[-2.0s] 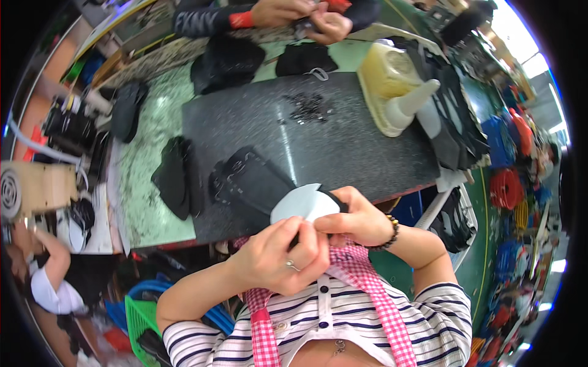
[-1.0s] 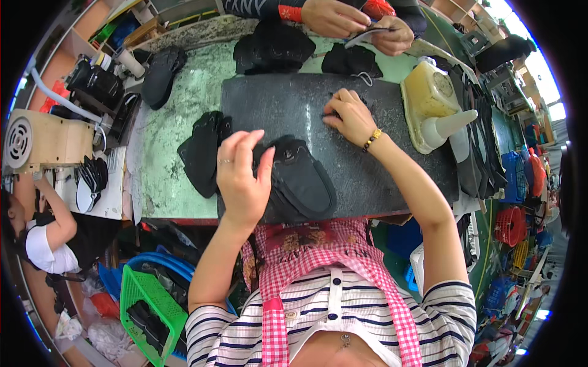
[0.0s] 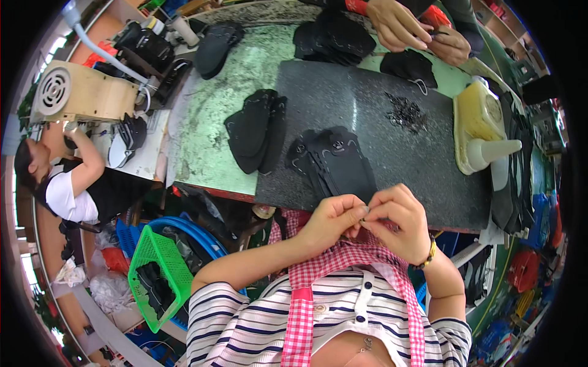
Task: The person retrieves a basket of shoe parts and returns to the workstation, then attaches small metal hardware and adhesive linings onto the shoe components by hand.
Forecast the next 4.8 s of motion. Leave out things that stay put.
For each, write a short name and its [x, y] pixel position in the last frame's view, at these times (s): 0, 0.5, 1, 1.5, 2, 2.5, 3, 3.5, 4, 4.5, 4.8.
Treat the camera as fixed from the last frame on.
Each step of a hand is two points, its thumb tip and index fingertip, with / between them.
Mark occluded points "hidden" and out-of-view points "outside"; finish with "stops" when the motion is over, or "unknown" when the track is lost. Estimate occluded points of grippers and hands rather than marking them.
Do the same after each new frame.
black shoe tongue with white lining: [248, 128] [248, 128] [248, 128] [248, 127] [356, 133] [373, 161] [368, 168] [363, 178] [363, 191] [361, 196] [362, 209]
small metal hardware piece: [366, 212] [360, 212] [365, 193] [369, 175] [355, 141] [374, 164] [378, 182] [376, 194] [378, 207] [378, 209] [380, 229]
left hand: [365, 208]/[366, 219] [359, 209]/[370, 206] [344, 155]/[337, 144] [238, 101]/[230, 100] [342, 150]/[344, 125] [368, 172]/[366, 151] [359, 205]/[373, 200] [359, 219]/[373, 217] [360, 230]/[374, 227] [363, 233]/[375, 232] [367, 254]/[373, 250]
right hand: [369, 224]/[374, 218] [365, 216]/[366, 210] [382, 193]/[382, 189] [372, 182]/[373, 174] [359, 150]/[366, 136] [375, 164]/[391, 143] [383, 185]/[367, 198] [385, 200]/[371, 205] [386, 211]/[372, 216] [378, 211]/[374, 225] [381, 225]/[370, 242]

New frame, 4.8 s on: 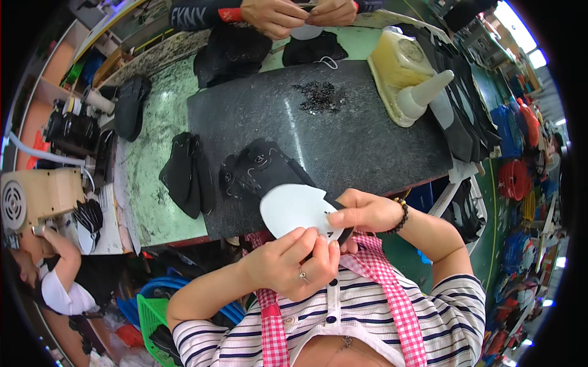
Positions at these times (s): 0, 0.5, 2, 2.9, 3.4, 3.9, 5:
black shoe tongue with white lining: [301, 211] [290, 187] [264, 161] stops
black shoe tongue with white lining: [177, 172] [177, 172] [177, 172] [258, 156] [295, 176] [298, 178] [299, 194]
small metal hardware piece: hidden hidden [289, 177] [270, 173] [298, 179] hidden hidden
left hand: [326, 251]/[329, 246] [262, 177]/[261, 167] [251, 159]/[235, 146] [257, 174]/[253, 151] [297, 194]/[287, 164] [292, 185]/[286, 170] [312, 230]/[317, 228]
right hand: [327, 219]/[326, 238] [327, 139]/[327, 147] [300, 179]/[298, 172] [284, 178]/[279, 167] [307, 181]/[306, 170] [317, 182]/[328, 157] [319, 212]/[322, 218]

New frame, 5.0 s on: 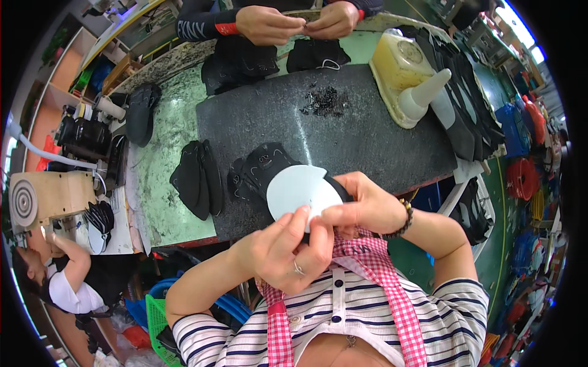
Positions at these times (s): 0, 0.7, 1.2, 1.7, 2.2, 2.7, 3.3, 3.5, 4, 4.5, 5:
black shoe tongue with white lining: [303, 195] [316, 218] [279, 179] stops
small metal hardware piece: hidden hidden hidden [316, 213] [325, 218] [331, 215] [336, 216] [334, 212] [316, 177] [315, 183] [312, 177]
left hand: [315, 228]/[319, 227] [285, 197]/[272, 187] [268, 166]/[254, 154] [312, 215]/[310, 211] [318, 226]/[319, 217] [326, 218]/[328, 210] [330, 218]/[332, 219] [331, 214]/[339, 206] [249, 169]/[233, 154] [192, 158]/[180, 150] [170, 141]/[158, 130]
right hand: [321, 211]/[325, 217] [334, 125]/[332, 114] [322, 127]/[324, 124] [328, 214]/[327, 203] [346, 226]/[338, 218] [353, 219]/[341, 210] [340, 226]/[341, 217] [341, 220]/[337, 213] [322, 183]/[320, 176] [323, 183]/[321, 178] [317, 180]/[317, 169]

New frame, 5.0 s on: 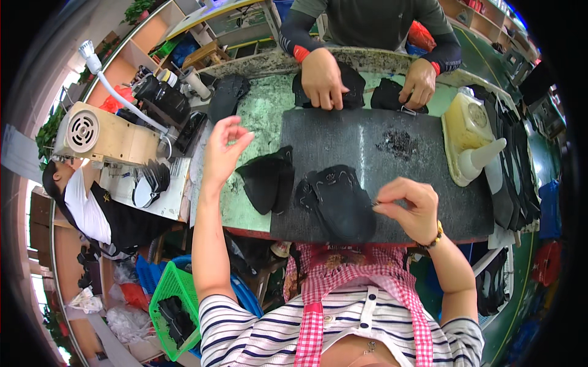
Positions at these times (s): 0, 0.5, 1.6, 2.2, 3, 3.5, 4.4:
black shoe tongue with white lining: [265, 177] [251, 200] [365, 202] [371, 215] [375, 227] [381, 233] [388, 241]
small metal hardware piece: [374, 204] [365, 224] [370, 206] [379, 214] [385, 214] [390, 220] [396, 229]
left hand: [253, 136]/[242, 122] [253, 227]/[246, 188] [368, 213]/[362, 190] [377, 222]/[371, 202] [374, 226]/[373, 205] [381, 231]/[381, 213] [388, 237]/[383, 220]
right hand: [377, 207]/[381, 198] [369, 228]/[370, 221] [372, 206]/[378, 196] [382, 215]/[387, 209] [388, 215]/[390, 209] [393, 216]/[395, 203] [399, 226]/[399, 223]

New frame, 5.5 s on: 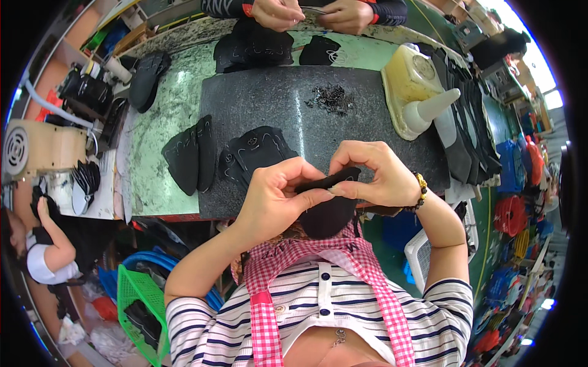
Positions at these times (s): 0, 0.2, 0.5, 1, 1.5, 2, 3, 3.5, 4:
black shoe tongue with white lining: [328, 202] [316, 189] [309, 176] [292, 173] [304, 187] [280, 165] [263, 151] [277, 171] [297, 207]
small metal hardware piece: [330, 190] [323, 191] [315, 195] [301, 201] [316, 208] hidden hidden hidden hidden
left hand: [327, 200]/[324, 186] [316, 201]/[316, 186] [291, 191]/[298, 185] [294, 210]/[300, 216] [305, 221]/[312, 224] [246, 145]/[239, 132] [312, 185]/[309, 177] [251, 158]/[240, 146] [285, 228]/[283, 228]
right hand: [339, 191]/[337, 173] [333, 195]/[333, 178] [346, 192]/[343, 166] [316, 195]/[306, 204] [316, 211]/[313, 216] [339, 121]/[341, 115] [322, 186]/[318, 171] [312, 149]/[310, 136] [308, 226]/[300, 213]

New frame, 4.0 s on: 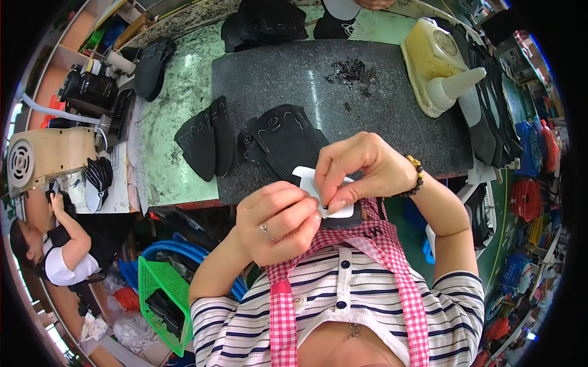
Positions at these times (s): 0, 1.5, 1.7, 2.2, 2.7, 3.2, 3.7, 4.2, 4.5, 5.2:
black shoe tongue with white lining: [326, 195] [325, 168] [332, 190] [345, 173] [356, 180] [341, 194] [327, 170] [332, 157] [335, 158] [342, 173]
left hand: [312, 216]/[311, 217] [324, 168]/[318, 156] [324, 168]/[325, 160] [343, 187]/[342, 170] [353, 201]/[350, 188] [334, 167]/[337, 163] [314, 145]/[322, 137] [335, 161]/[332, 139] [337, 167]/[335, 148] [333, 160]/[328, 149]
right hand: [338, 215]/[328, 200] [347, 178]/[350, 160] [343, 176]/[342, 160] [362, 182]/[359, 173] [376, 200]/[368, 187] [352, 177]/[355, 168] [370, 152]/[363, 147] [342, 166]/[350, 155] [343, 166]/[351, 155] [338, 171]/[347, 164]

